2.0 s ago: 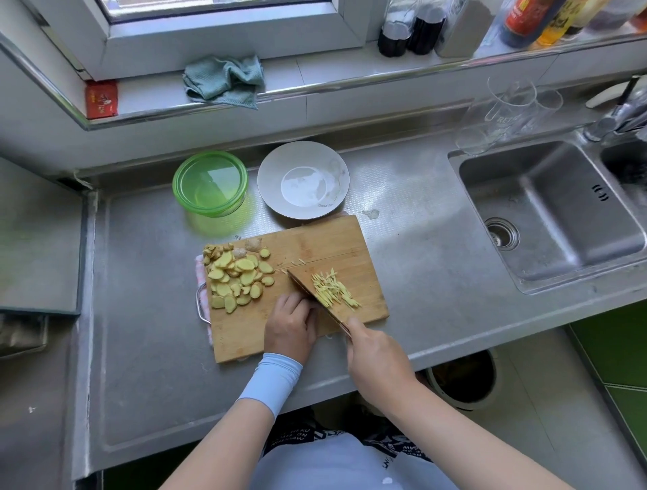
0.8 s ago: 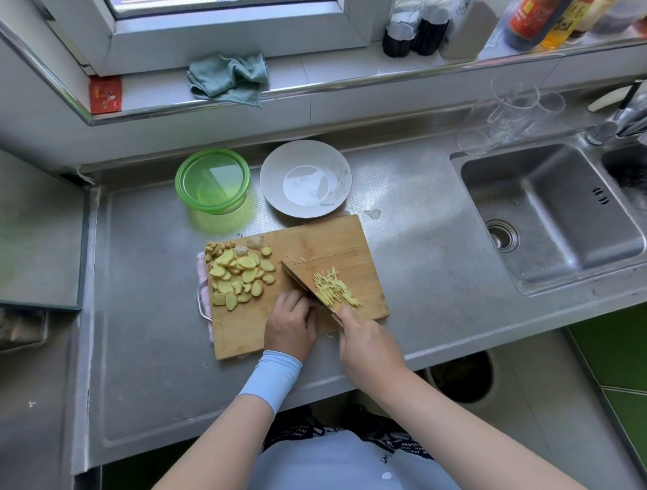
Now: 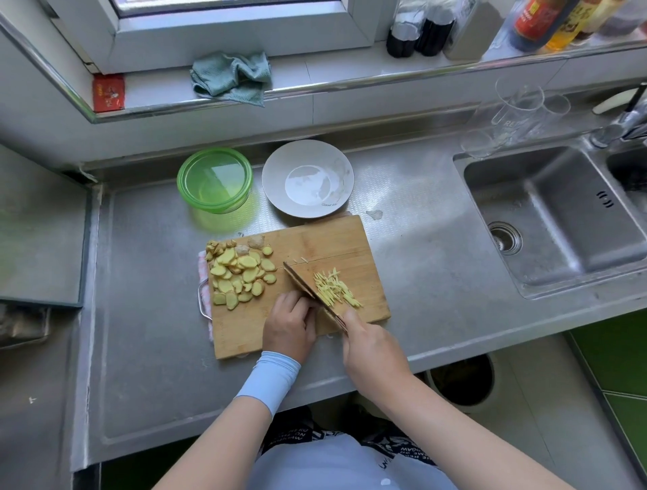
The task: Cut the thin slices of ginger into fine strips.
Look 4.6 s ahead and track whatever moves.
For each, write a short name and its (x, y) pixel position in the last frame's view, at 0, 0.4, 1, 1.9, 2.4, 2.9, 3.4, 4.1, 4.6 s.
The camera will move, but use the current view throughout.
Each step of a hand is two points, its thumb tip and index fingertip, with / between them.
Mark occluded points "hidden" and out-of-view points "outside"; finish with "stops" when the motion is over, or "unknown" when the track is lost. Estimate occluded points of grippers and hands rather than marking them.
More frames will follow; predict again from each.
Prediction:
right hand: (351, 332)/(343, 318) (355, 339)/(348, 325) (350, 336)/(343, 325) (361, 346)/(349, 325) (346, 331)/(340, 315) stops

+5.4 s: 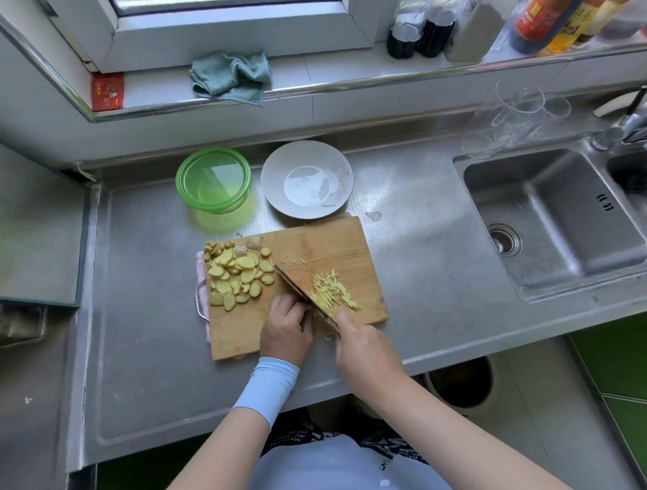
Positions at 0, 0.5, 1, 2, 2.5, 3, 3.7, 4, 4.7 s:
kitchen cleaver: (305, 295) (305, 295) (303, 294) (313, 307) (309, 304) (301, 295) (301, 299) (304, 304) (311, 312)
left hand: (304, 311)/(307, 311) (304, 309)/(307, 313) (306, 310)/(306, 313) (302, 314)/(307, 311) (302, 317)/(306, 313) (304, 316)/(304, 316) (299, 325)/(306, 320) (301, 322)/(305, 317) (300, 320)/(305, 316)
right hand: (345, 334)/(337, 311) (345, 335)/(336, 313) (341, 333)/(336, 316) (354, 348)/(346, 335) (350, 345)/(340, 314) (339, 336)/(334, 315) (341, 341)/(334, 311) (345, 345)/(336, 317) (350, 356)/(343, 345)

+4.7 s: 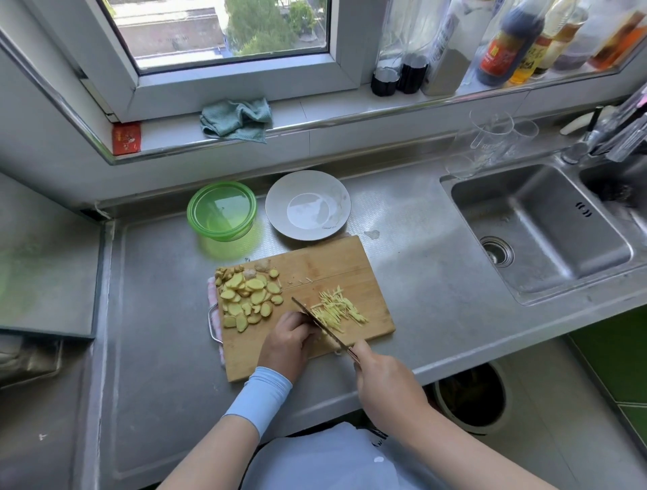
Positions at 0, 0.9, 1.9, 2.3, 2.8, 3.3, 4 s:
kitchen cleaver: (322, 325) (312, 315) (319, 323) (322, 326) (318, 322) (313, 317) (319, 323)
right hand: (363, 365)/(355, 355) (354, 352)/(344, 327) (358, 357)/(350, 341) (363, 361)/(356, 350) (361, 358)/(351, 338) (355, 354)/(346, 334) (358, 358)/(353, 345)

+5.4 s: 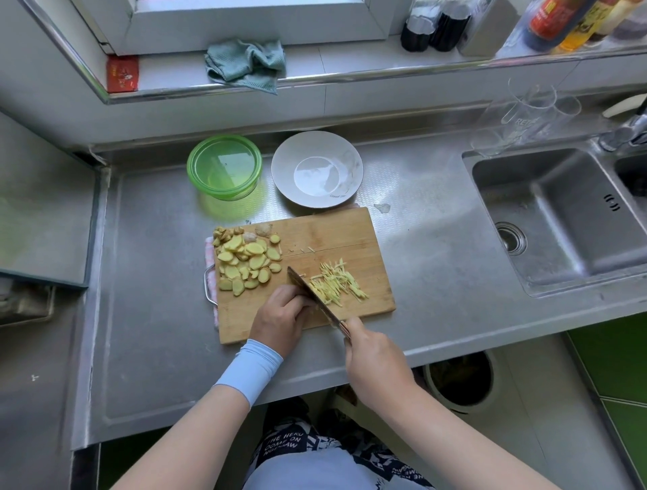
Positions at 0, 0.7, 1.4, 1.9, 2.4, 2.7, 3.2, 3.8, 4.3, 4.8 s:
right hand: (353, 339)/(349, 332) (348, 332)/(341, 322) (353, 337)/(348, 328) (351, 336)/(344, 323) (348, 332)/(341, 321) (354, 344)/(356, 344) (352, 346)/(355, 348) (352, 347)/(354, 348) (355, 349)/(357, 352) (349, 341)/(346, 334)

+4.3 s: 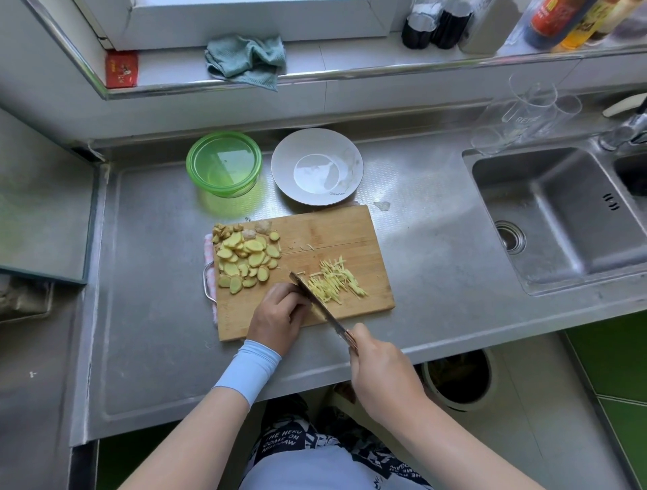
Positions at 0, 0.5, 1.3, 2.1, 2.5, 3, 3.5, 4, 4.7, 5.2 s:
kitchen cleaver: (320, 306) (313, 298) (312, 299) (307, 293) (305, 293) (309, 297) (313, 304) (316, 307) (312, 302) (315, 306)
right hand: (355, 346)/(357, 349) (349, 338)/(345, 332) (349, 340)/(346, 337) (347, 333)/(338, 316) (343, 332)/(337, 323) (344, 339)/(342, 334) (348, 343)/(350, 346) (352, 347)/(352, 350) (350, 343)/(347, 341) (353, 346)/(351, 348)

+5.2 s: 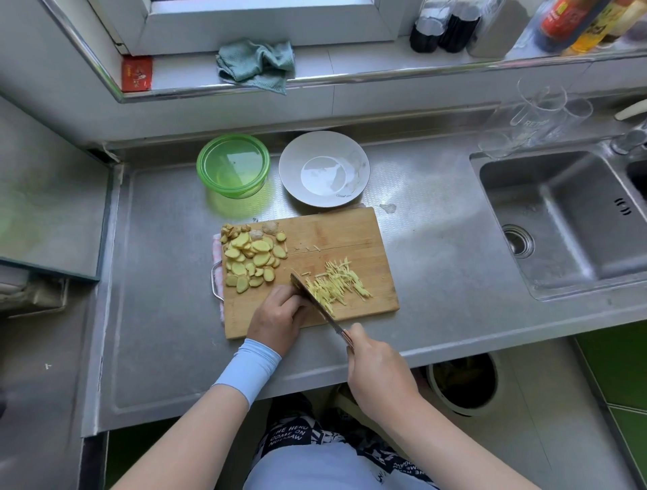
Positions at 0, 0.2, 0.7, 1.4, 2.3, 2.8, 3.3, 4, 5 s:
kitchen cleaver: (319, 306) (310, 296) (311, 298) (313, 299) (309, 294) (317, 305) stops
right hand: (356, 347)/(354, 348) (349, 338)/(342, 332) (349, 338)/(343, 334) (352, 342)/(348, 335) (347, 337)/(340, 327) (353, 343)/(352, 344) (352, 346)/(356, 351) (350, 342)/(354, 347) (352, 343)/(353, 346)

